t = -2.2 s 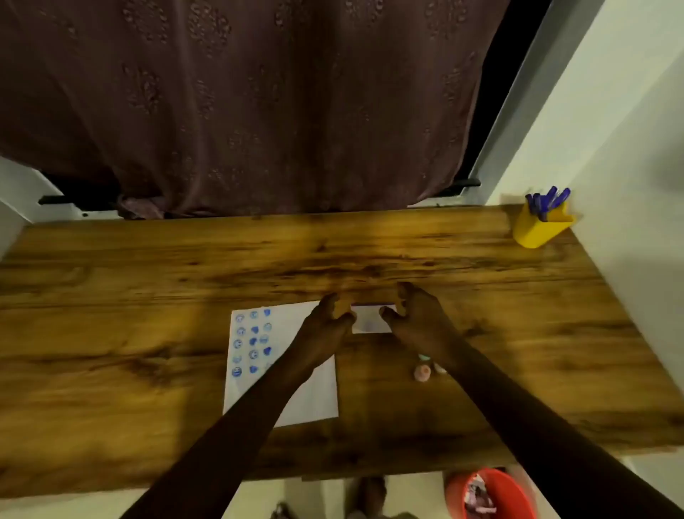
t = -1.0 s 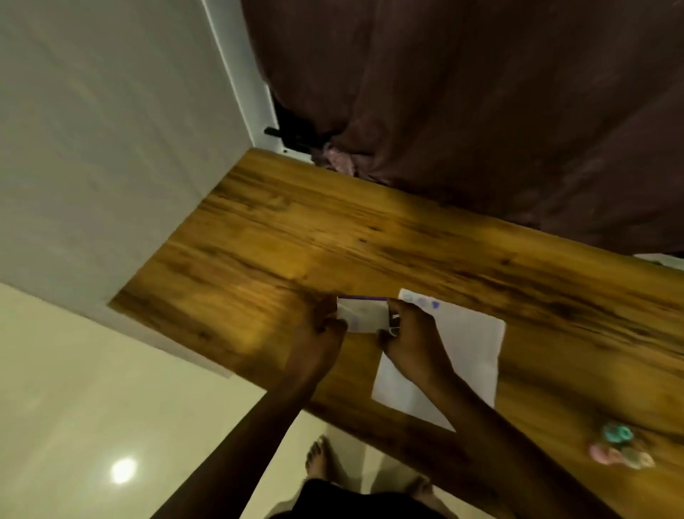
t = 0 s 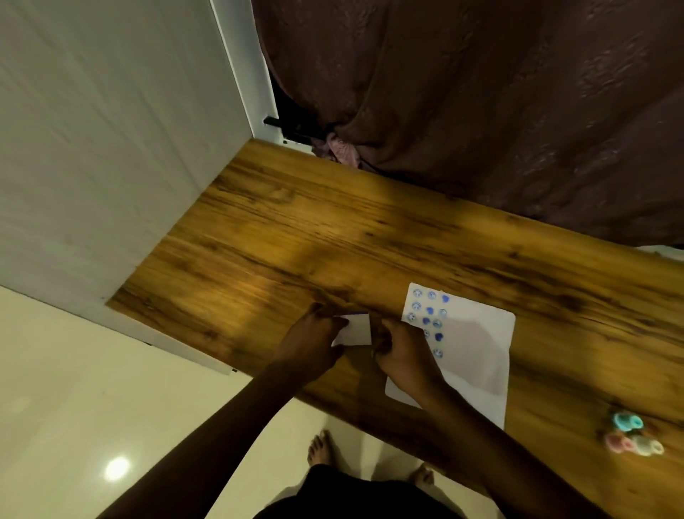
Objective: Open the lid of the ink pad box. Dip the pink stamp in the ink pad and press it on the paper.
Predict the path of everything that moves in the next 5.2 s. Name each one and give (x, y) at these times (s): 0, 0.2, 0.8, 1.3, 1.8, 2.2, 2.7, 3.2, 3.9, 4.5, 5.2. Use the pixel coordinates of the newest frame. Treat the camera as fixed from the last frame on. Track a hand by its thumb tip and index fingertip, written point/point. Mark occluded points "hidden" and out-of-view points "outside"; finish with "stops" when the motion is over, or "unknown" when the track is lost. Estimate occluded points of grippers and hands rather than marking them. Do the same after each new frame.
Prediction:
ink pad box with white lid: (353, 330) (353, 328) (347, 329) (345, 318) (344, 316) (349, 324) (342, 315) stops
pink stamp: (619, 442) (619, 442) (619, 442) (619, 442) (619, 442) (619, 442) (619, 443) (620, 444) (553, 378) (409, 325) (337, 328)
pink stamp cap: hidden hidden hidden hidden hidden hidden hidden hidden (549, 375) (358, 319) (281, 327)
left hand: (344, 344)/(347, 316) (346, 341)/(347, 316) (340, 320)/(346, 311) (341, 290)/(344, 290) (335, 290)/(343, 280) (369, 295)/(376, 280) (536, 389)/(540, 372) (608, 443)/(569, 407) (534, 380)/(569, 365) (354, 324)/(358, 318) (274, 332)/(281, 325)
right hand: (374, 342)/(375, 322) (372, 344)/(373, 334) (369, 338)/(373, 331) (370, 339)/(373, 330) (371, 338)/(370, 335) (394, 336)/(393, 330) (586, 421)/(585, 407) (628, 446)/(626, 429) (570, 384)/(565, 373) (406, 327)/(409, 316) (332, 328)/(332, 320)

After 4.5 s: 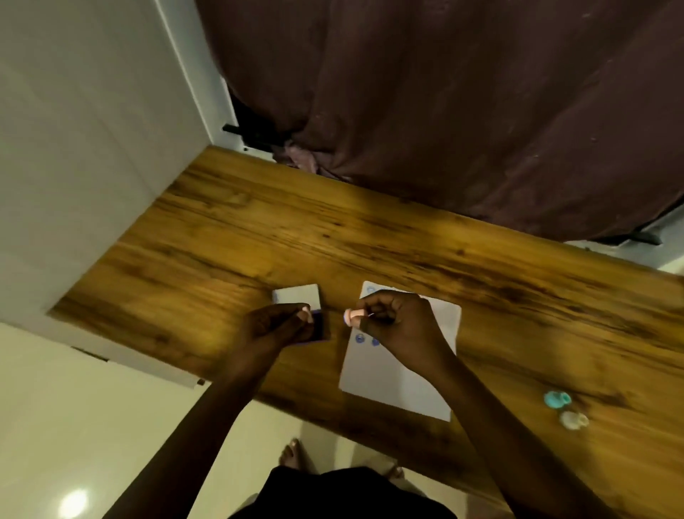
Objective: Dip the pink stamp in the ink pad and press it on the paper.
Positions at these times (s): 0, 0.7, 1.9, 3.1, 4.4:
pink stamp: (355, 317) (288, 325) (364, 342) (356, 349) (459, 417)
pink stamp cap: (307, 314) (231, 326) (281, 328) (291, 330) (444, 411)
left hand: (302, 318)/(307, 313) (224, 331)/(232, 324) (276, 333)/(281, 324) (288, 335)/(293, 328) (439, 409)/(449, 402)
right hand: (350, 317)/(355, 307) (285, 326)/(285, 318) (359, 346)/(368, 330) (347, 349)/(358, 337) (454, 418)/(450, 404)

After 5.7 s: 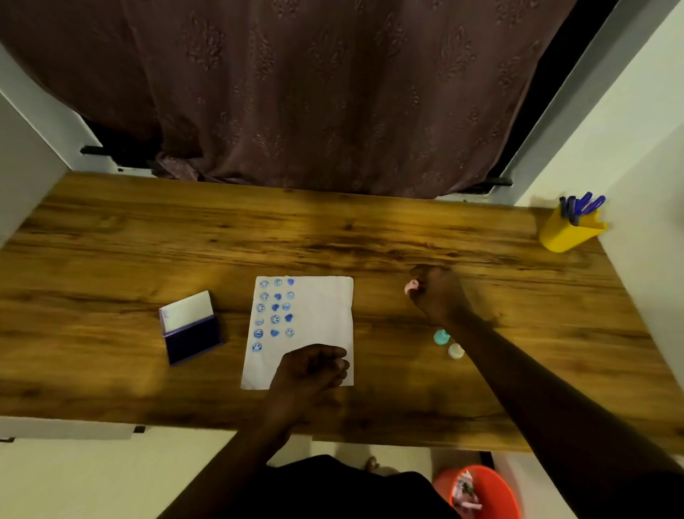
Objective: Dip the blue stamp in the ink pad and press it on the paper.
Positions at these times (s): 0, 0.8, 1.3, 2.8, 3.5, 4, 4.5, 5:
turquoise blue stamp: (441, 337) (432, 326) (322, 334) (196, 335) (225, 315) (273, 339) (271, 344) (292, 317)
turquoise blue stamp cap: hidden hidden (317, 335) (123, 352) (145, 347) (178, 341) (178, 338) (210, 338)
left hand: (340, 363)/(343, 353) (348, 357)/(354, 347) (321, 345)/(323, 321) (125, 356)/(130, 352) (146, 354)/(152, 344) (180, 350)/(181, 338) (182, 346)/(181, 332) (214, 345)/(211, 337)
right hand: (411, 286)/(411, 283) (430, 326)/(434, 321) (331, 329)/(328, 330) (190, 338)/(189, 323) (217, 320)/(224, 304) (261, 349)/(269, 328) (259, 352)/(268, 331) (287, 321)/(295, 307)

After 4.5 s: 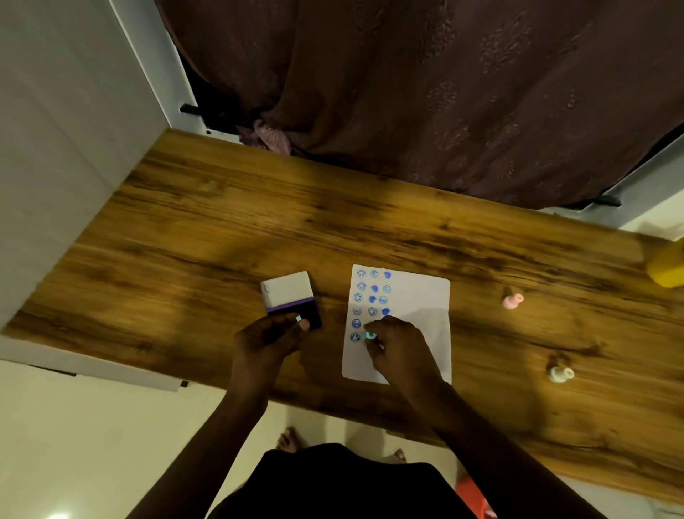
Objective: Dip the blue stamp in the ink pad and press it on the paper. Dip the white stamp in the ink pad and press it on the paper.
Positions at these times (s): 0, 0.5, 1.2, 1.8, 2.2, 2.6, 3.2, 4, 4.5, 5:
turquoise blue stamp: (370, 336) (418, 318) (450, 384) (461, 382) (503, 347) (546, 317) (531, 307) stops
white stamp: (561, 373) (561, 373) (561, 373) (561, 373) (561, 373) (561, 373) (561, 373) (562, 371) (513, 355) (423, 359)
turquoise blue stamp cap: (298, 319) (334, 325) (442, 389) (460, 383) hidden hidden hidden hidden hidden hidden
left hand: (304, 328)/(300, 313) (337, 333)/(335, 325) (446, 378)/(448, 383) (466, 371)/(462, 377) (467, 372)/(464, 377) (472, 381)/(470, 382) (468, 382)/(468, 383) (480, 381)/(487, 385) (463, 376)/(461, 364) (417, 371)/(409, 353)
right hand: (362, 343)/(367, 323) (417, 322)/(422, 308) (450, 390)/(450, 372) (474, 375)/(467, 374) (507, 354)/(508, 339) (550, 324)/(549, 314) (536, 314)/(531, 303) (549, 372)/(561, 356) (509, 345)/(509, 351) (429, 358)/(424, 352)

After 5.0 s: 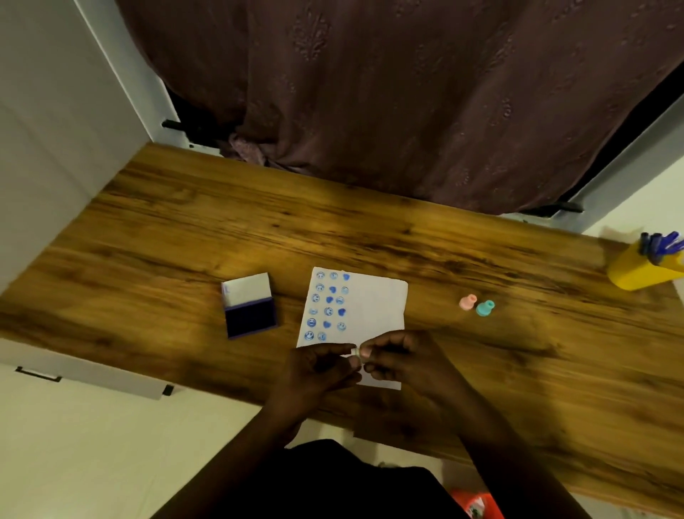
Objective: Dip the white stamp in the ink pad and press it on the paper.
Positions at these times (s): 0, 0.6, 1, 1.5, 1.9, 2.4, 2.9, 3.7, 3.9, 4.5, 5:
white stamp: (359, 352) (301, 346) (260, 317) (247, 312) (247, 312) (327, 308) (333, 332) (337, 328) (365, 320) (401, 358) (421, 365)
white stamp cap: (354, 352) (285, 349) (226, 338) (205, 337) (210, 333) (243, 339) (264, 336) (273, 330) (291, 337) (381, 354) (409, 363)
left hand: (354, 364)/(351, 348) (281, 354)/(289, 356) (223, 344)/(230, 343) (204, 342)/(211, 341) (208, 340)/(214, 337) (245, 347)/(248, 340) (266, 344)/(267, 341) (275, 339)/(273, 331) (290, 348)/(290, 338) (380, 365)/(386, 351) (407, 371)/(411, 359)
right hand: (364, 351)/(362, 346) (305, 351)/(304, 339) (263, 322)/(261, 307) (249, 317)/(249, 304) (248, 316)/(247, 305) (326, 312)/(335, 296) (327, 340)/(336, 327) (332, 333)/(342, 324) (363, 319)/(374, 312) (400, 366)/(401, 350) (422, 372)/(420, 357)

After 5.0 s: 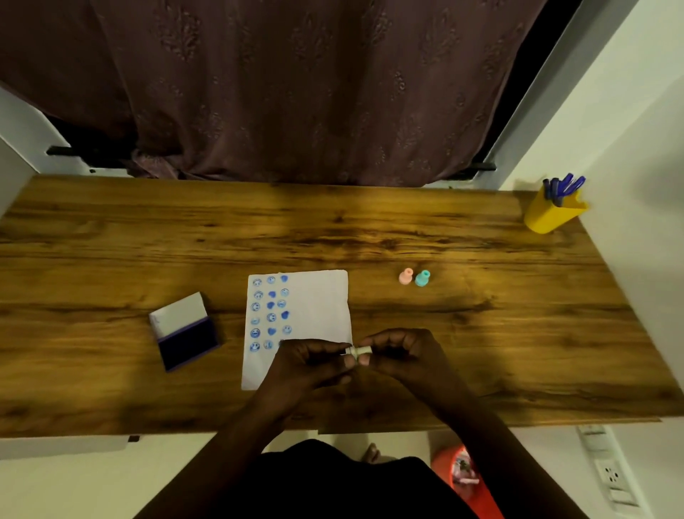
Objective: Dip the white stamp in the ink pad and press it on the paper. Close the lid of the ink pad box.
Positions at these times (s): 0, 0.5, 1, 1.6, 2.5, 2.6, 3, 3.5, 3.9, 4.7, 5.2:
ink pad box with white lid: (184, 330) (184, 330) (184, 330) (184, 330) (185, 328) (187, 329) (186, 330) (185, 335) (185, 342) (193, 354) (193, 352)
white stamp: (360, 351) (410, 304) (419, 292) (411, 293) (398, 295) stops
left hand: (350, 360)/(353, 347) (360, 354)/(360, 341) (342, 358)/(339, 344) (306, 349)/(306, 339) (127, 334)/(135, 324) (135, 333)/(141, 325) (136, 333)/(143, 323) (135, 348)/(144, 324) (137, 357)/(144, 337) (155, 367)/(148, 367) (156, 363)/(155, 358)
right hand: (363, 357)/(360, 343) (407, 307)/(415, 300) (420, 292)/(414, 286) (384, 302)/(387, 287) (201, 300)/(209, 301) (201, 302)/(205, 302) (202, 305)/(197, 301) (185, 307)/(202, 314) (185, 309)/(201, 320) (207, 351)/(212, 335) (205, 347)/(207, 329)

